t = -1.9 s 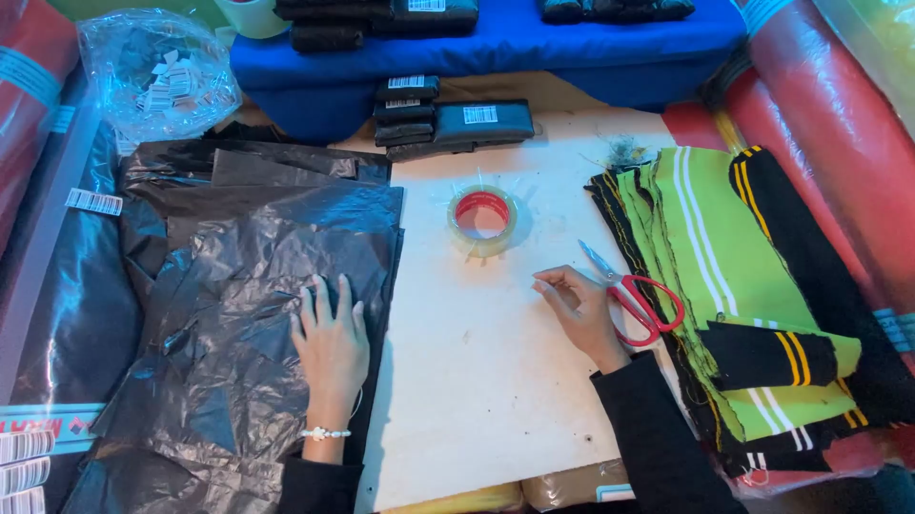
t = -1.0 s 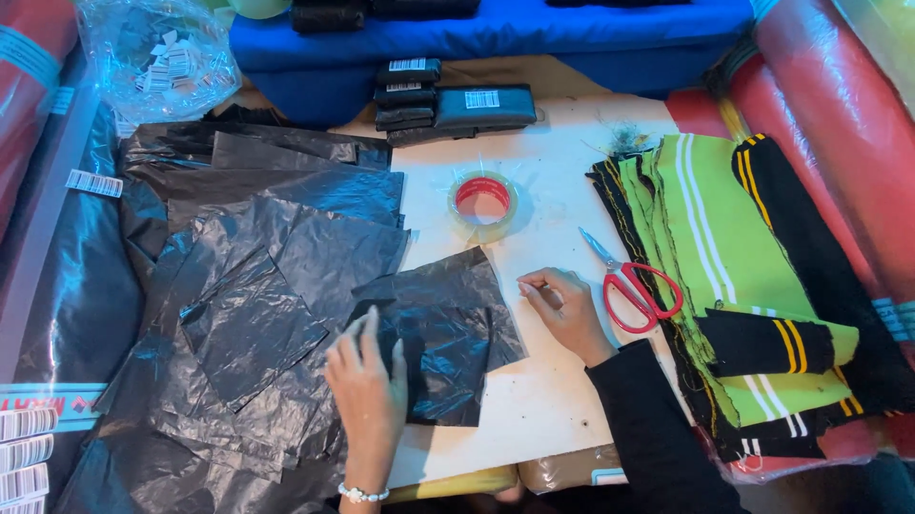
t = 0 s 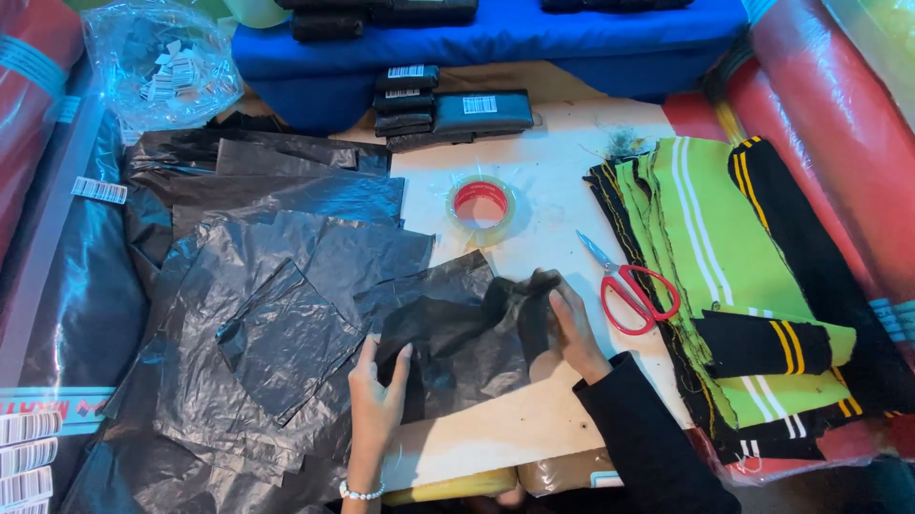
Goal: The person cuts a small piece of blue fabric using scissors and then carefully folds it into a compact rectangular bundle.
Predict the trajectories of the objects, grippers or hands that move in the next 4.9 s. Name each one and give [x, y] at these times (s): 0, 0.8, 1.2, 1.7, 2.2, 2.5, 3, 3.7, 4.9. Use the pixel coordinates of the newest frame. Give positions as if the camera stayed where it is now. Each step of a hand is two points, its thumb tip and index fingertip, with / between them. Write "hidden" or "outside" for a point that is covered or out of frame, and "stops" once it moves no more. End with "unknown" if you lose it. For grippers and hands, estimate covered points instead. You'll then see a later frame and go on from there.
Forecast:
black plastic sheet: [472, 347] [479, 344] [477, 340] [473, 340] [490, 333] [487, 331] [497, 333] stops
green fabric piece with white stripes: [726, 250] [726, 250] [726, 250] [726, 250] [726, 250] [726, 250] [726, 250] [726, 250] [733, 284]
stack of green and black fabric pieces: [705, 286] [705, 286] [705, 286] [705, 286] [705, 286] [705, 286] [709, 294] [715, 303] [706, 303]
left hand: [406, 348]/[396, 328] [434, 366]/[424, 312] [421, 352]/[430, 317] [433, 351]/[426, 318] [410, 346]/[400, 316] [384, 355]/[382, 326] [404, 350]/[400, 331] [407, 348]/[403, 330] [408, 352]/[412, 341]
right hand: [553, 293]/[531, 288] [505, 331]/[518, 273] [537, 297]/[537, 282] [521, 326]/[521, 324] [554, 289]/[566, 267] [568, 289]/[577, 260] [745, 384]/[743, 321] [703, 378]/[722, 364] [717, 386]/[725, 356]

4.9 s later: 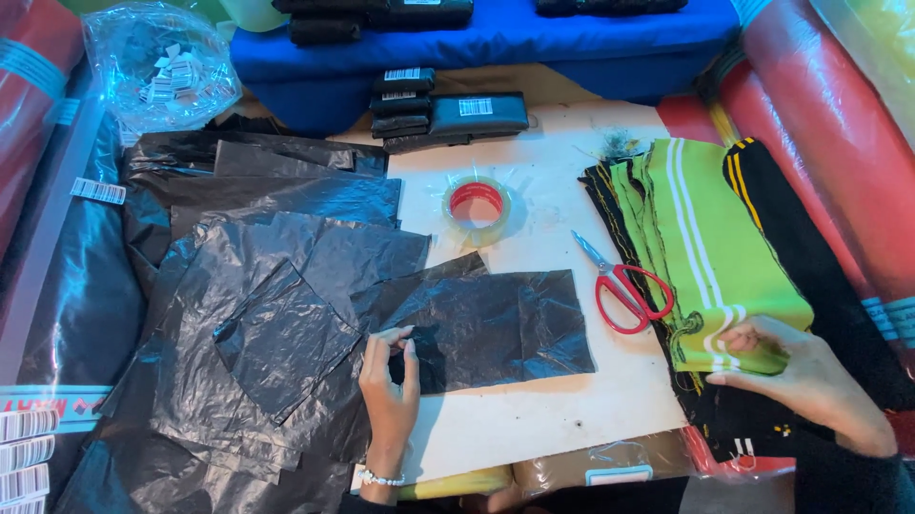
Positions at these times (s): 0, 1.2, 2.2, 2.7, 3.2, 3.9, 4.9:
green fabric piece with white stripes: [729, 278] [794, 285] [607, 331] [568, 340] [509, 347] [484, 355] [498, 353]
stack of green and black fabric pieces: [701, 293] [718, 280] stops
left hand: [408, 345]/[412, 334] [423, 349]/[426, 334] [550, 369]/[559, 357] [508, 382]/[501, 397] [392, 366]/[367, 344] [380, 372]/[379, 333] [358, 353]/[341, 313]
right hand: [714, 380]/[722, 351] [874, 297]/[870, 294] [645, 381]/[602, 364] [679, 332]/[644, 314] [711, 333]/[713, 318] [595, 365]/[606, 354] [632, 341]/[630, 350]

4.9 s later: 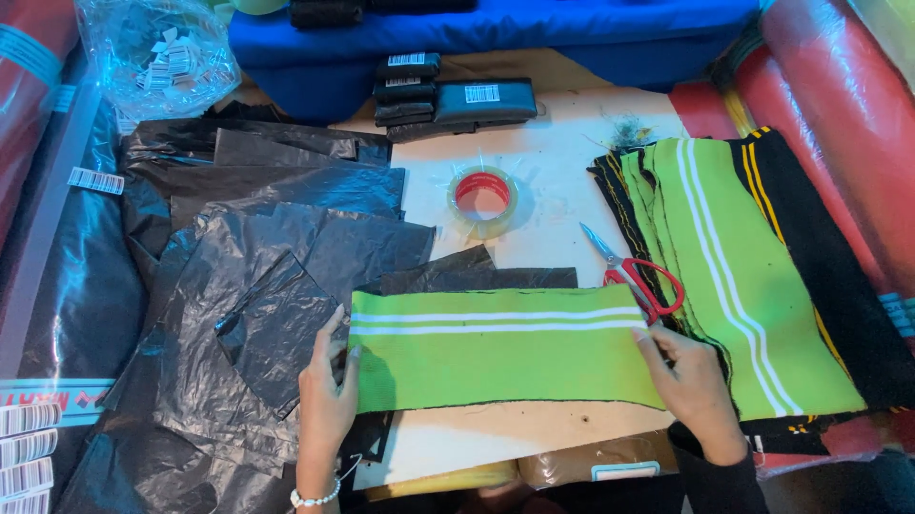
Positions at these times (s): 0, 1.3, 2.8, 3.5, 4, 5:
green fabric piece with white stripes: [500, 348] [506, 344] [508, 343] [501, 342] [542, 335] [637, 337]
stack of green and black fabric pieces: [729, 283] [721, 248] [739, 268] stops
left hand: [357, 348]/[340, 307] [365, 349]/[348, 314] [366, 348]/[356, 315] [369, 348]/[362, 316] [405, 352]/[388, 320] [584, 293]/[599, 279]
right hand: [637, 336]/[635, 345] [748, 313]/[749, 286] [766, 304]/[771, 263] [629, 344]/[646, 319] [668, 317]/[689, 287] [691, 330]/[689, 333]

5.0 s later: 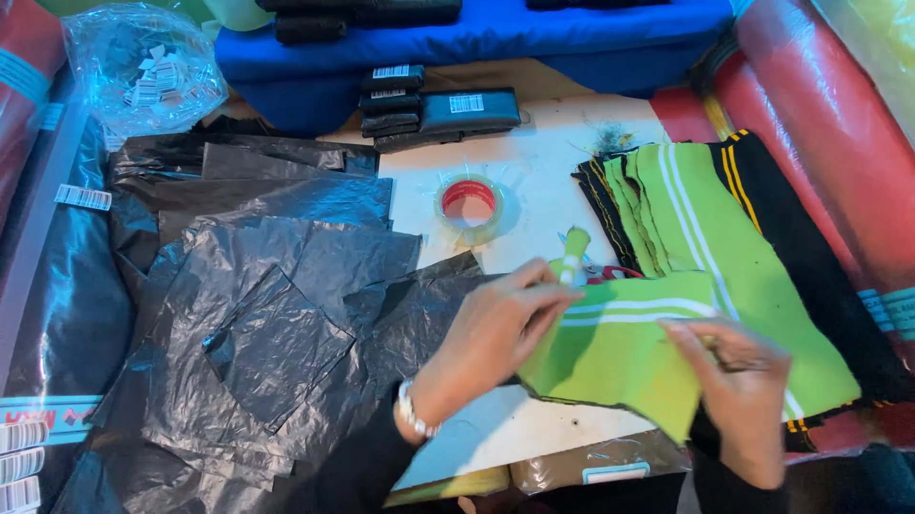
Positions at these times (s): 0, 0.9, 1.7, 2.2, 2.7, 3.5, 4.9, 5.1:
green fabric piece with white stripes: [622, 343] [729, 279] [731, 258] [743, 242] [742, 238] [797, 240] [737, 244] [724, 220]
stack of green and black fabric pieces: [715, 250] [715, 250] [696, 270] [705, 252] [711, 266] [736, 276] [703, 262] [701, 261]
left hand: [567, 300]/[582, 286] [655, 194]/[675, 178] [656, 331]/[669, 298] [676, 358]/[691, 330] [674, 371]/[682, 352] [674, 370]/[685, 355] [687, 386]/[716, 357] [683, 401]/[712, 356]
right hand: [676, 334]/[674, 338] [777, 380]/[797, 352] [749, 255]/[744, 248] [654, 291]/[688, 261] [754, 274]/[744, 274] [817, 246]/[801, 224] [672, 327]/[694, 301] [696, 305]/[703, 307]

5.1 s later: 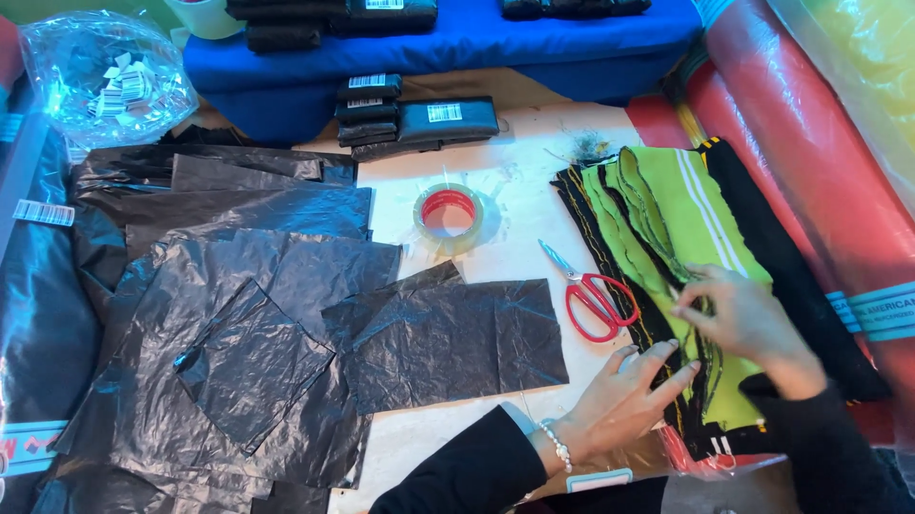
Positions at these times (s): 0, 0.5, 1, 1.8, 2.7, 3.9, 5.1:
green fabric piece with white stripes: [701, 228] [694, 193] [698, 214] [695, 203] [691, 200] [734, 289] [734, 289]
stack of green and black fabric pieces: [679, 271] [707, 273] [689, 271] [698, 282] [691, 270] [691, 298] [691, 298]
navy blue fabric piece: hidden hidden hidden hidden [710, 333] [487, 364] [450, 346]
left hand: [665, 409]/[692, 364] [669, 382]/[679, 376] [698, 373]/[701, 368] [702, 376]/[689, 373] [741, 415]/[718, 387] [396, 361]/[404, 402] [407, 333]/[374, 297]
right hand: [675, 312]/[682, 314] [766, 281]/[751, 284] [688, 303]/[703, 293] [721, 281]/[741, 296] [726, 312]/[713, 263] [607, 374]/[605, 365] [479, 356]/[493, 336]

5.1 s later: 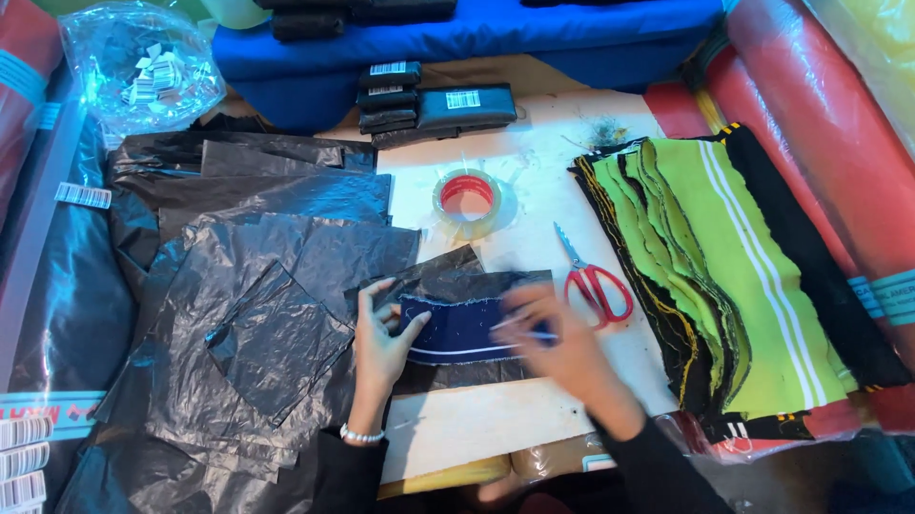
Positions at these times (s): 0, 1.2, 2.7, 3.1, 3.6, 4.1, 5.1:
navy blue fabric piece: [469, 328] [483, 334] [483, 326] [499, 324] [505, 325] [496, 325] [487, 325]
red-handled scissors: [589, 280] [589, 280] [589, 280] [589, 280] [589, 280] [583, 285] [514, 309]
left hand: [426, 316]/[394, 281] [429, 311]/[429, 310] [436, 321]/[423, 305] [439, 323]/[430, 303] [443, 320]/[435, 290] [417, 309]/[412, 282] [368, 302]/[378, 294]
right hand: [499, 336]/[512, 317] [524, 306]/[539, 306] [479, 314]/[484, 308] [456, 308]/[455, 308] [594, 229]/[596, 188] [598, 316]/[601, 282] [511, 329]/[508, 322]

